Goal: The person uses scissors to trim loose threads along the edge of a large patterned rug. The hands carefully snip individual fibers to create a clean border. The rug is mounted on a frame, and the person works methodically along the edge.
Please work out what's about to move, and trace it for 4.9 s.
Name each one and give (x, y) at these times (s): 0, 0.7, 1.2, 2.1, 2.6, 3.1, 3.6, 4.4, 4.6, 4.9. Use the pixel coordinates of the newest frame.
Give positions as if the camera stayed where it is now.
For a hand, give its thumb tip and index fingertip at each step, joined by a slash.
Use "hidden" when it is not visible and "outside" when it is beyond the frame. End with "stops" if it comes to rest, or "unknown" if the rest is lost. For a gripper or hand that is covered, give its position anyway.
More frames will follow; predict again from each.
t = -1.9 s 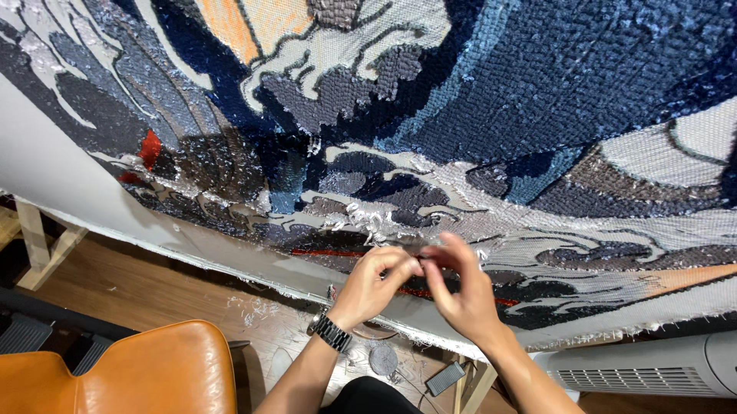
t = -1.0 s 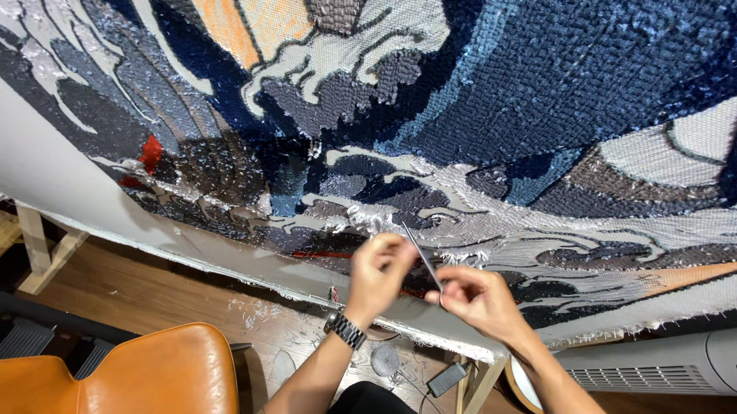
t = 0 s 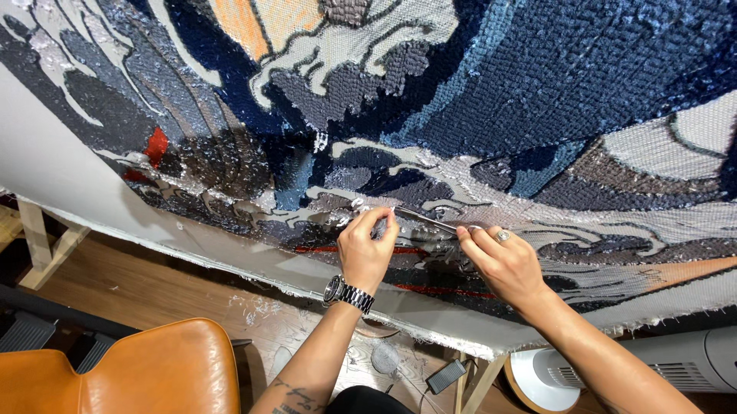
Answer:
metal scissors: (438, 224) (439, 229) (436, 225) (435, 233) (490, 242) (486, 236) (488, 232) (488, 233) (491, 238) (497, 242)
left hand: (391, 216)/(391, 213) (389, 227)/(383, 218) (388, 214)/(389, 210) (382, 221)/(381, 218) (440, 220)/(439, 217) (438, 222)/(439, 220) (440, 216)/(439, 207) (433, 220)/(436, 218) (429, 228)/(429, 221) (434, 227)/(436, 222)
right hand: (468, 242)/(464, 237) (471, 244)/(468, 239) (469, 243)/(464, 237) (472, 249)/(470, 246) (526, 268)/(525, 260) (521, 257)/(519, 253) (525, 256)/(526, 249) (528, 257)/(526, 248) (529, 260)/(527, 253) (533, 264)/(532, 256)

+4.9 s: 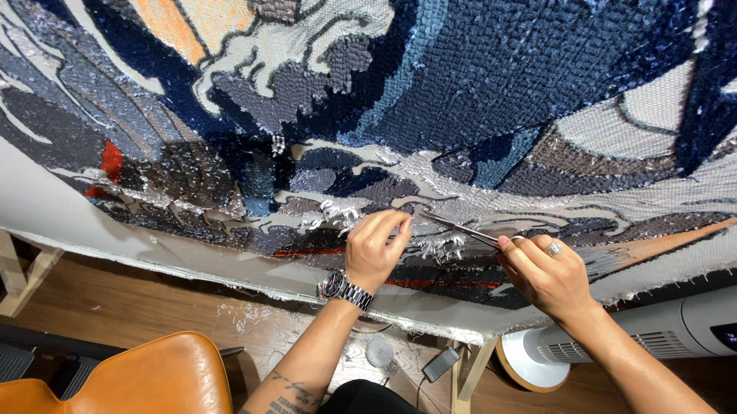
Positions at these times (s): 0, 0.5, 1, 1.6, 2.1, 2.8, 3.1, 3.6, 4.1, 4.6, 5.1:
metal scissors: (470, 232) (473, 240) (452, 250) (423, 258) (414, 262) (408, 262) (406, 259) stops
left hand: (407, 222)/(408, 217) (409, 241)/(407, 238) (382, 229)/(380, 233) (376, 232)/(376, 233) (364, 234)/(348, 237) (372, 241)/(366, 240) (366, 233)/(363, 233) stops
right hand: (506, 252)/(504, 244) (507, 260)/(507, 254) (485, 264)/(484, 261) (448, 285)/(451, 274) (429, 286)/(433, 279) (420, 283)/(422, 278) (419, 279)/(420, 273) stops

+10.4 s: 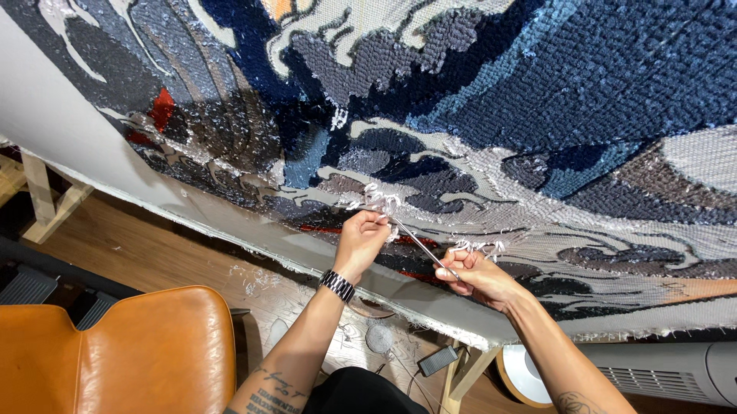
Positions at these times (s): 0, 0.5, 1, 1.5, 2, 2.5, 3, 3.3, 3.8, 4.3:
metal scissors: (427, 251) (440, 240) (436, 240) stops
left hand: (389, 230)/(386, 220) (392, 205)/(383, 201) (390, 208)/(386, 202) (388, 204)/(387, 201) (388, 207)/(387, 203) (383, 208)/(382, 203) (386, 203)/(386, 200) (386, 201)/(386, 200) (385, 205)/(387, 202) (391, 213)/(382, 201)
right hand: (435, 273)/(439, 269) (450, 267)/(454, 265) (445, 263)/(452, 265) (438, 261)/(447, 262) (434, 259)/(442, 259) (434, 262)/(444, 262) (437, 261)/(444, 263) (435, 258)/(442, 260) (434, 256)/(443, 259) (439, 259)/(447, 266)

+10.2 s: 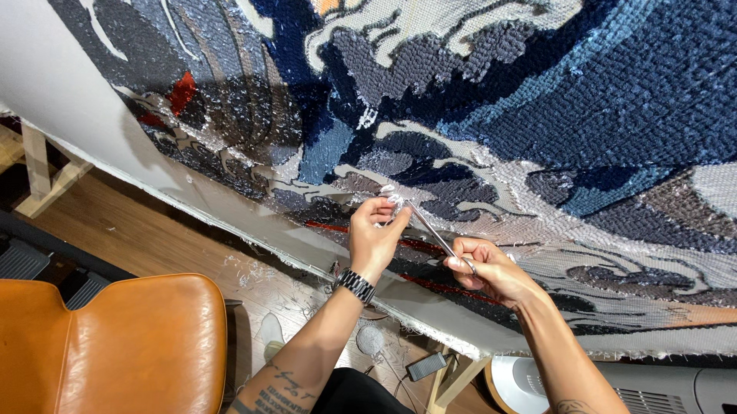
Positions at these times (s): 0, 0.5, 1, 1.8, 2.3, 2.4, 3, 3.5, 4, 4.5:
left hand: (409, 212)/(393, 207) (403, 201)/(402, 203) (405, 204)/(402, 204) (403, 210)/(401, 206) (400, 206)/(400, 204) (400, 205)/(400, 203) (397, 202)/(398, 203) (398, 205)/(399, 204) (390, 208)/(395, 207) (395, 203)/(395, 202)

